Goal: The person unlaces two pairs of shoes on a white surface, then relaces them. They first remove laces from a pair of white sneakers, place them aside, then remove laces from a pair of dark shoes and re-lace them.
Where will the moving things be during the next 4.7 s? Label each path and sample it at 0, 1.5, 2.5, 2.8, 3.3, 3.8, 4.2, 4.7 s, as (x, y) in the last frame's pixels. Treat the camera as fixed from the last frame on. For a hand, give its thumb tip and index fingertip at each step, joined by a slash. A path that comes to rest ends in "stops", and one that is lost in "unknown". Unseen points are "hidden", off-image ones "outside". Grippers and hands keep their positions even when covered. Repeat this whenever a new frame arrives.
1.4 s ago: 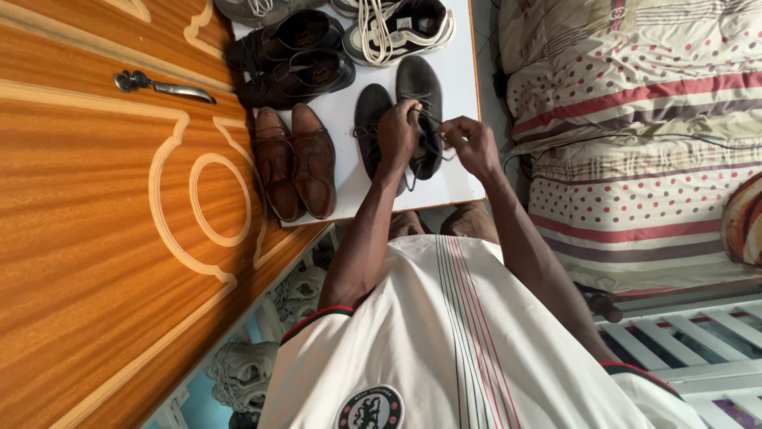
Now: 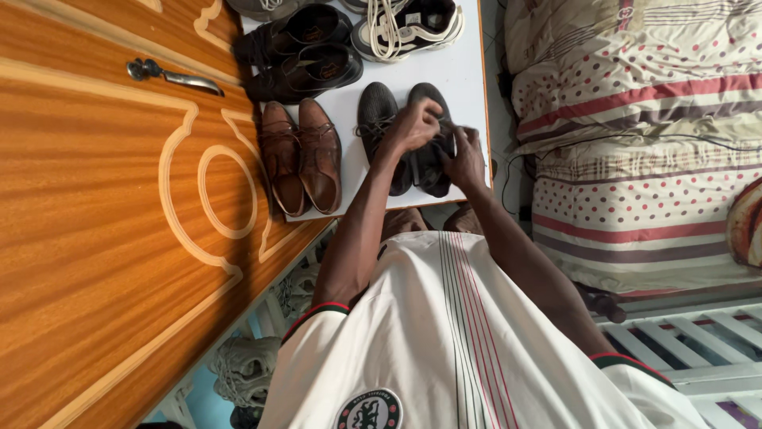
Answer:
dark grey knit shoe: (431, 137) (447, 125) (425, 126) (411, 116) (422, 128) (425, 126) (427, 123) (448, 114)
dark shoelace: (438, 124) (449, 119) (420, 117) (417, 112) (424, 121) (426, 121) (424, 120) (418, 102)
left hand: (432, 127)/(436, 112) (438, 126)/(434, 121) (407, 83)/(403, 74) (417, 101)/(416, 86) (409, 126)/(401, 107) (433, 158)/(416, 136) (413, 147)/(408, 146) (355, 63)/(358, 62)
right hand: (442, 153)/(447, 126) (460, 137)/(457, 130) (446, 160)/(457, 140) (444, 163)/(442, 146) (440, 167)/(459, 159) (436, 168)/(452, 166) (435, 170)/(452, 164) (451, 166)/(456, 158)

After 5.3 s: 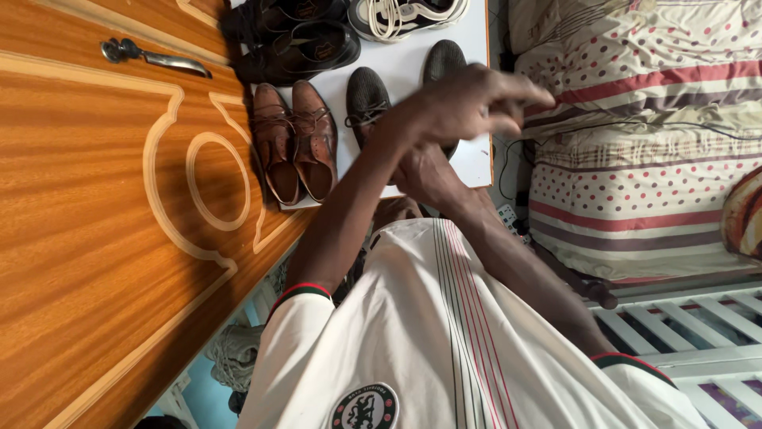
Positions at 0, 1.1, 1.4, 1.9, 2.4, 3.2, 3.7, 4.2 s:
dark grey knit shoe: (443, 95) (448, 105) (449, 106) (440, 117) (434, 117) stops
dark shoelace: hidden (448, 94) (455, 100) (450, 102) (450, 111) (462, 94) (450, 100) (462, 72)
left hand: (509, 106)/(532, 90) (449, 92)/(444, 86) (450, 95)/(455, 86) (429, 115)/(417, 82) (426, 110)/(418, 108) (421, 108)/(413, 113) (425, 117)/(416, 98) (419, 119)/(410, 96)
right hand: (403, 152)/(396, 151) (442, 158)/(443, 157) (461, 121)/(468, 111) (467, 100)/(467, 99) (471, 99)/(469, 100) (495, 78)/(504, 70) (454, 112)/(455, 113) (527, 54)/(524, 49)

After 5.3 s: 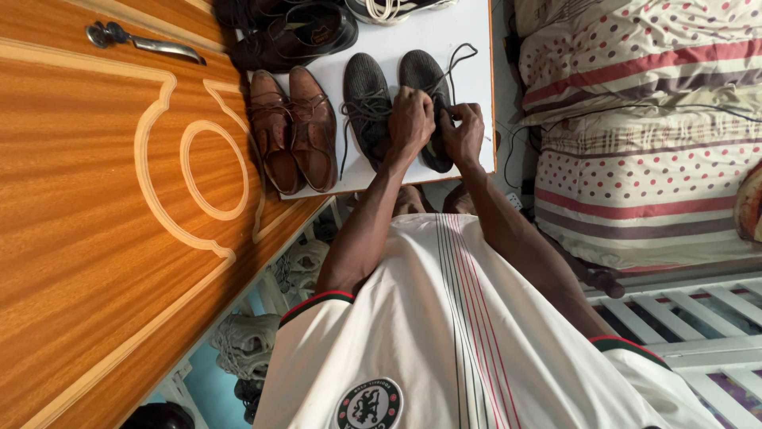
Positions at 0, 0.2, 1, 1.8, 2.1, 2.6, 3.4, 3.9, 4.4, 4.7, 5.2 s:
dark shoelace: (445, 83) (443, 83) (441, 85) (438, 90) (433, 93) (427, 91) (452, 84) (454, 88) (442, 89) (432, 90) (429, 116)
left hand: (429, 104)/(425, 105) (426, 96)/(423, 95) (418, 99)/(410, 75) (415, 80)/(387, 72) (418, 108)/(403, 112) (403, 86)/(385, 96) (397, 78)/(414, 87) (439, 107)/(439, 100) (417, 116)/(414, 111) (428, 96)/(421, 86) (419, 88)/(412, 92)
right hand: (443, 114)/(451, 114) (438, 122)/(453, 110) (427, 126)/(439, 107) (423, 134)/(437, 110) (422, 134)/(438, 110) (424, 132)/(441, 113) (429, 130)/(441, 115) (452, 96)/(454, 90) (443, 85)/(442, 80) (437, 65)/(436, 61) (411, 164)/(404, 160)

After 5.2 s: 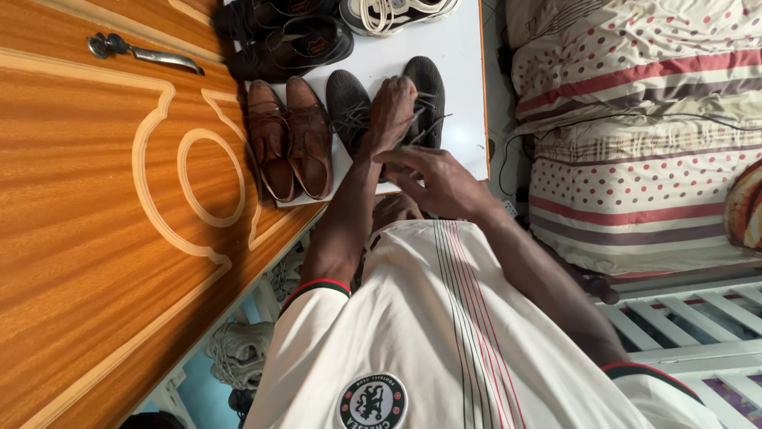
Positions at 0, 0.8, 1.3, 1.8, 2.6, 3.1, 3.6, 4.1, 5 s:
dark grey knit shoe: (423, 113) (424, 107) (425, 106) (414, 110) (410, 89) (414, 104) (433, 110) (432, 129) (439, 110)
dark shoelace: (426, 117) (424, 93) (427, 87) (416, 86) (422, 63) (417, 97) (446, 87) (449, 83) (456, 77)
left hand: (416, 90)/(409, 94) (414, 85)/(421, 62) (415, 83)/(410, 85) (426, 57)/(422, 64) (410, 94)/(408, 77) (411, 89)/(404, 89) (411, 75)/(412, 94) (453, 84)/(467, 90) (437, 99)/(434, 96)
right hand: (407, 165)/(401, 161) (415, 109)/(420, 99) (417, 116)/(420, 103) (405, 117)/(423, 101) (418, 75)/(410, 83) (447, 84)/(447, 103) (429, 126)/(442, 119) (466, 79)/(465, 66) (463, 75)/(474, 44)

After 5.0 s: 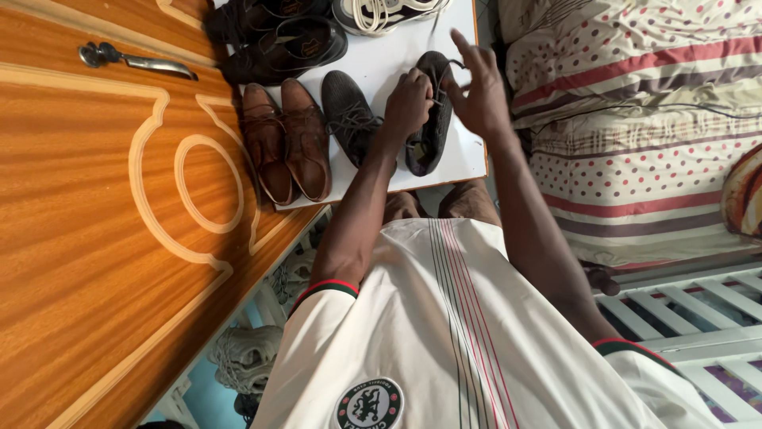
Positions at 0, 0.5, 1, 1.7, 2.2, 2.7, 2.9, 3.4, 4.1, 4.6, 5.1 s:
dark grey knit shoe: (430, 114) (421, 124) (428, 125) (421, 122) (418, 107) (414, 131) (412, 132) (408, 120) (413, 124) (408, 136) (408, 136)
dark shoelace: (445, 81) (428, 93) (445, 87) (428, 89) (410, 94) (416, 93) (423, 92) (403, 89) (405, 95) (407, 100) (323, 67)
left hand: (428, 104)/(424, 101) (404, 85)/(396, 72) (423, 70)/(422, 66) (423, 101)/(424, 94) (425, 92)/(423, 88) (439, 27)/(442, 16) (411, 46)/(377, 11) (434, 122)/(410, 107) (461, 143)/(418, 110) (378, 90)/(404, 79) (394, 99)/(384, 89)
right hand: (452, 80)/(461, 49) (434, 131)/(441, 113) (437, 123)/(443, 105) (431, 123)/(436, 107) (428, 107)/(430, 99) (427, 121)/(432, 99) (425, 100)/(428, 101) (472, 57)/(466, 75) outside (463, 40)/(453, 65) (385, 111)/(370, 97)

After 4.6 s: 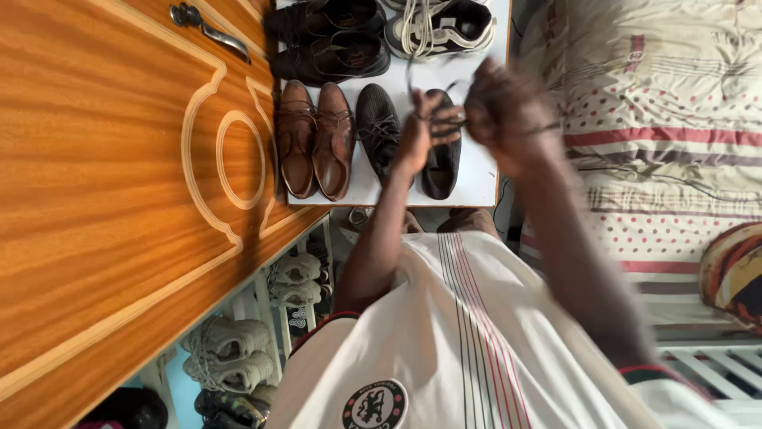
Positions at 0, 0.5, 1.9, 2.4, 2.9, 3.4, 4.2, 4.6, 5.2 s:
dark grey knit shoe: (442, 145) (442, 145) (442, 145) (448, 142) (481, 133) stops
dark grey knit shoe: (381, 135) (381, 135) (381, 135) (405, 140) (423, 140) (393, 146) (413, 136) (413, 135) (408, 132)
dark shoelace: (450, 105) (388, 56) (420, 59) (430, 71) (430, 71) (433, 73) stops
dark shoelace: (380, 132) (380, 132) (380, 132) (402, 131) (407, 119) (407, 119) (407, 119) (407, 115) (379, 104)
left hand: (420, 96)/(442, 94) (441, 99)/(433, 91) (385, 133)/(361, 111) (396, 171)/(387, 131) (409, 159)/(411, 136) (383, 172)/(382, 152) (404, 159)/(396, 139) (401, 162)/(410, 148) (405, 166)/(412, 154)
right hand: (513, 60)/(500, 80) (427, 113)/(416, 98) (426, 53)/(430, 37) (457, 156)/(477, 139) (483, 125)/(493, 103) (431, 98)/(422, 94) (438, 153)/(442, 146) (419, 138)/(423, 131) (442, 98)/(443, 102)

